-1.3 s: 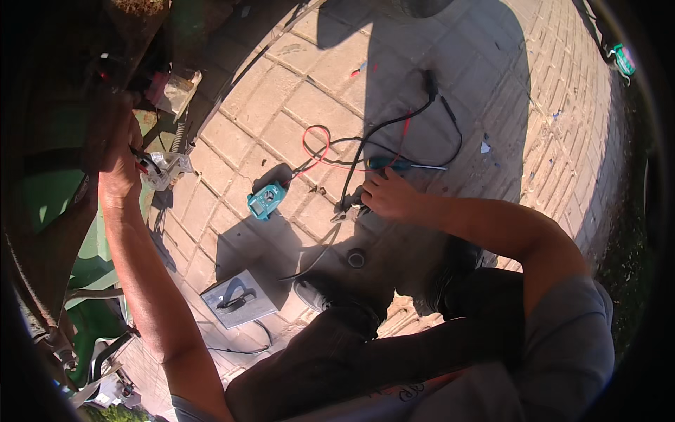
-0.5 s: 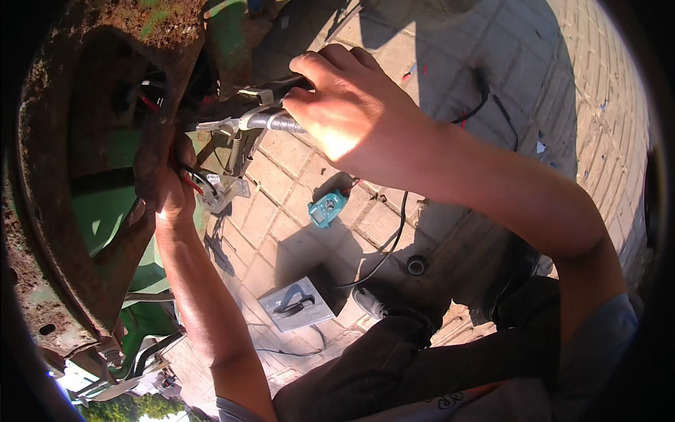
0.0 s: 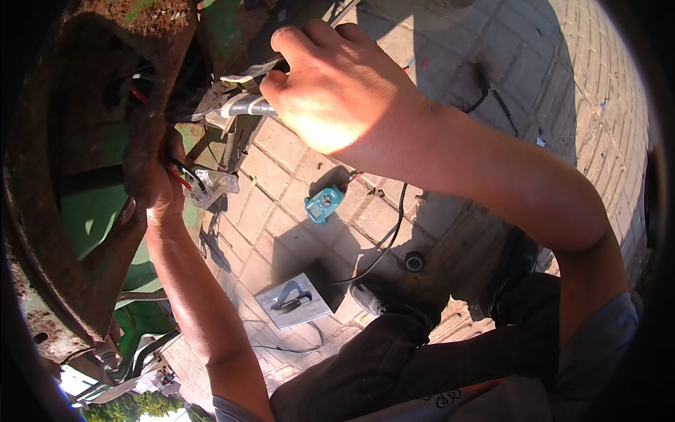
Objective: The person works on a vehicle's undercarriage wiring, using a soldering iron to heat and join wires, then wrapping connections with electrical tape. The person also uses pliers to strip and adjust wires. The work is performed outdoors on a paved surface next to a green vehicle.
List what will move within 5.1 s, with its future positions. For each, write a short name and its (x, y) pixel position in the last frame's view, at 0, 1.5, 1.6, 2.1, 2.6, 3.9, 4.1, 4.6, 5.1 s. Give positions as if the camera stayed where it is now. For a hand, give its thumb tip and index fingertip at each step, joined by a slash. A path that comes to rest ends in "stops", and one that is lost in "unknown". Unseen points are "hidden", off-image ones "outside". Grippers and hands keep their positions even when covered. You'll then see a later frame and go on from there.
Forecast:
pliers with black and grey handles: (243, 93) (254, 108) (254, 96) (249, 100) (250, 109) (268, 151) (272, 165) (381, 193) (385, 177)
clear plastic connector with red and black wires: (211, 187) (214, 188) (214, 187) (214, 188) (213, 185) (197, 186) (211, 169) (241, 150) (232, 177)
left hand: (161, 123)/(158, 94) (151, 109)/(164, 98) (151, 108)/(163, 97) (157, 111)/(153, 92) (152, 108)/(163, 97) (151, 119)/(160, 101) (159, 117)/(148, 94) (149, 124)/(164, 112) (163, 125)/(173, 115)
right hand: (301, 100)/(303, 89) (302, 106)/(287, 70) (305, 93)/(291, 60) (292, 98)/(291, 89) (302, 117)/(299, 108) (291, 151)/(275, 167) (291, 156)/(270, 173) (425, 195)/(419, 186) (213, 113)/(219, 76)

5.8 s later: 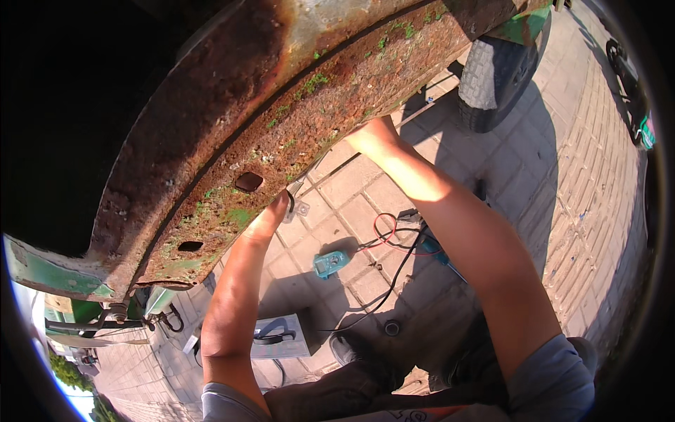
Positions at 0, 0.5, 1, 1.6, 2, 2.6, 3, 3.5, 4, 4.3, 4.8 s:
roll of black electrical tape: (391, 328) (391, 328) (391, 328) (391, 328) (386, 303) (370, 237) (340, 188) (345, 185) (340, 187) (337, 189) (332, 187)
clear plastic connector with red and black wires: (295, 209) (301, 226) (286, 228) (291, 226) (320, 221) (305, 227) (314, 233) (317, 236) (322, 236) (325, 236) (329, 236)
left hand: (260, 173)/(263, 162) (267, 184)/(273, 175) (273, 175)/(273, 175) (266, 153)/(273, 145) (281, 164)/(287, 165) (283, 182)/(279, 183) (318, 198)/(312, 182) (315, 203)/(311, 180) (316, 202)/(316, 186) (315, 199)/(312, 188) (307, 198)/(311, 193)
right hand: (331, 117)/(332, 92) (284, 151)/(283, 136) (272, 148)/(278, 139) (418, 288)/(416, 282) (398, 334)/(398, 328) (365, 255)/(364, 253) (354, 207)/(348, 193) (360, 167)/(341, 179) (348, 159)/(338, 185) (346, 160)/(338, 188) (335, 218)/(336, 182)

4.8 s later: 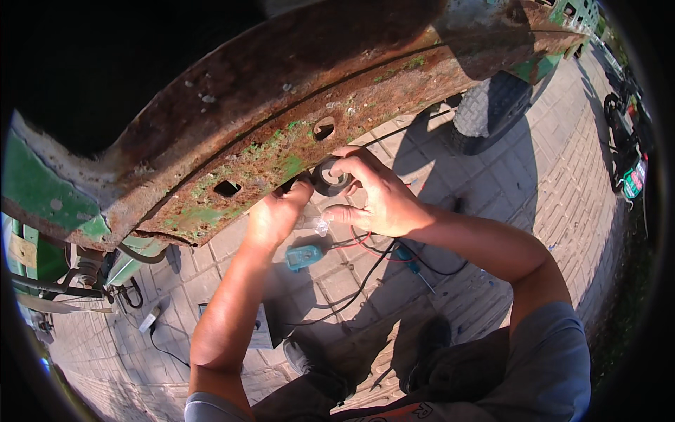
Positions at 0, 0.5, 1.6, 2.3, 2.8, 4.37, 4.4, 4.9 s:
clear plastic connector with red and black wires: (319, 225) (293, 218) (283, 216) (298, 198) (311, 211) (288, 220) stops
left hand: (303, 184)/(307, 180) (270, 171)/(272, 169) (261, 165)/(260, 166) (279, 167)/(277, 160) (268, 156)/(283, 163) (274, 158)/(286, 153) (273, 160)/(285, 158) (274, 161)/(273, 155)
right hand: (330, 207)/(336, 172) (334, 183)/(333, 177) (286, 156)/(278, 144) (296, 165)/(286, 150) (294, 154)/(285, 139) (273, 144)/(268, 140) (277, 147)/(272, 141) (299, 144)/(291, 141)

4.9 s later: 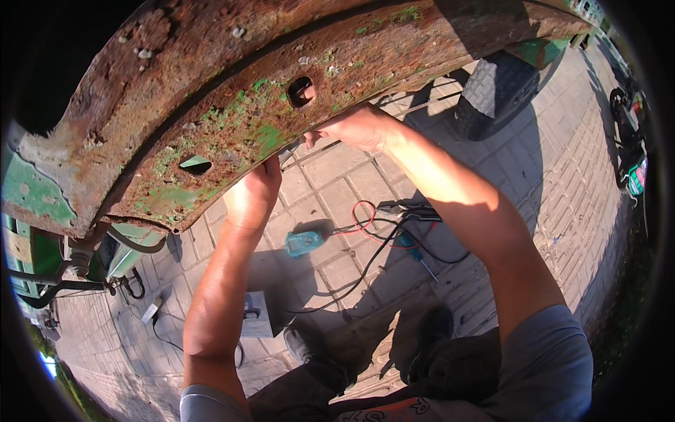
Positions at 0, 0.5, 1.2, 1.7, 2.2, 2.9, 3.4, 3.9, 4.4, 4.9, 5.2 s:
clear plastic connector with red and black wires: (283, 203) (282, 199) (277, 196) (274, 195) hidden hidden hidden (301, 189) (287, 201) (292, 191) (279, 204)
left hand: (270, 144)/(269, 138) (274, 146)/(276, 141) (280, 144)/(281, 135) (269, 149)/(266, 152) (286, 143)/(285, 132) (280, 144)/(281, 134) (280, 149)/(285, 152) (282, 148)/(289, 153) (262, 131)/(273, 142) (273, 130)/(282, 132) (260, 133)/(274, 147)
right hand: (296, 126)/(288, 123) (266, 128)/(260, 116) (287, 117)/(284, 105) (288, 132)/(278, 114) (269, 115)/(273, 100) (283, 145)/(270, 127) (268, 141)/(270, 119) (277, 138)/(272, 129) (288, 142)/(282, 124) (289, 119)/(289, 106) (279, 141)/(273, 126)

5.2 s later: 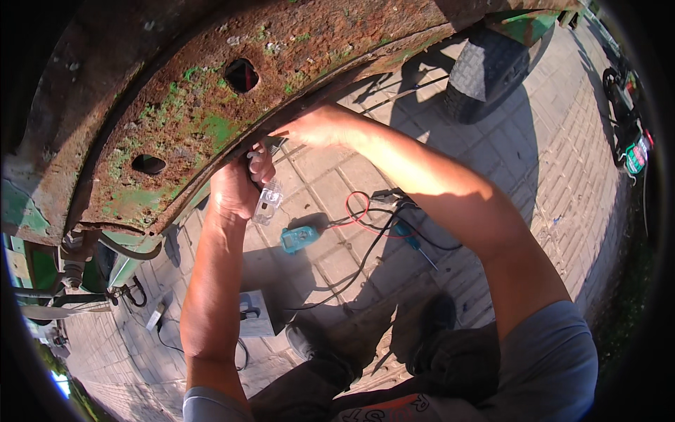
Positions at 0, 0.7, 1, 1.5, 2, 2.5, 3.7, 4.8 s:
clear plastic connector with red and black wires: (268, 200) (264, 196) (262, 194) (265, 194) (267, 194) hidden (276, 193) (256, 188)
left hand: (244, 130)/(259, 143) (257, 135)/(261, 136) (232, 125)/(247, 145) (263, 134)/(260, 127) (257, 146)/(257, 142) (271, 140)/(269, 130) (265, 142)/(273, 142) (229, 138)/(241, 142)
right hand: (263, 137)/(258, 122) (260, 117)/(263, 96) (262, 127)/(258, 111) (273, 101)/(274, 97) (267, 124)/(269, 113) (257, 114)/(255, 98) (271, 139)/(264, 124) (250, 151)/(247, 134)

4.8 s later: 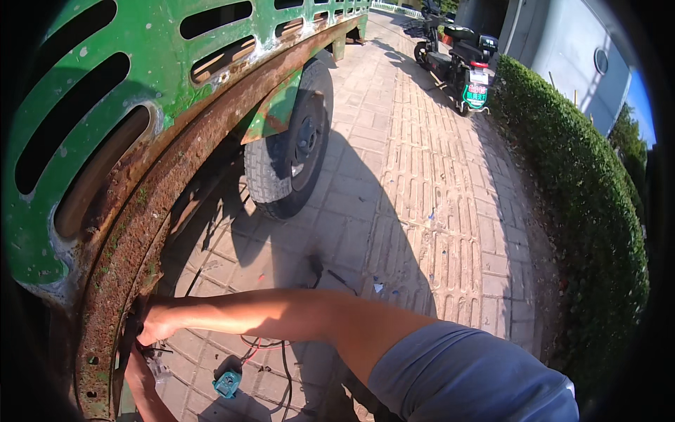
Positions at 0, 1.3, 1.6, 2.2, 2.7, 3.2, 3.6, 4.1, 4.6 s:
pliers with black and grey handles: hidden (278, 308) (275, 312) (223, 323) (199, 350) (199, 355) (196, 344) (178, 321) (162, 338)
clear plastic connector with red and black wires: (158, 367) (153, 357) (155, 357) (153, 346) (145, 353) (147, 348) (143, 346) (138, 351) (143, 356)
left hand: (118, 337)/(128, 337) (123, 328)/(121, 323) (133, 323)/(123, 312) (149, 326)/(135, 319) (154, 347)/(144, 338) (152, 343)/(148, 336) (151, 338)/(142, 333) (148, 348)/(135, 339) (155, 357)/(126, 341)
right hand: (135, 344)/(126, 330) (294, 309)/(289, 304) (288, 314)/(290, 305) (246, 347)/(243, 349) (208, 352)/(223, 365) (199, 345)/(233, 376) (225, 371)/(233, 351) (221, 323)/(214, 319) (200, 343)/(198, 335)

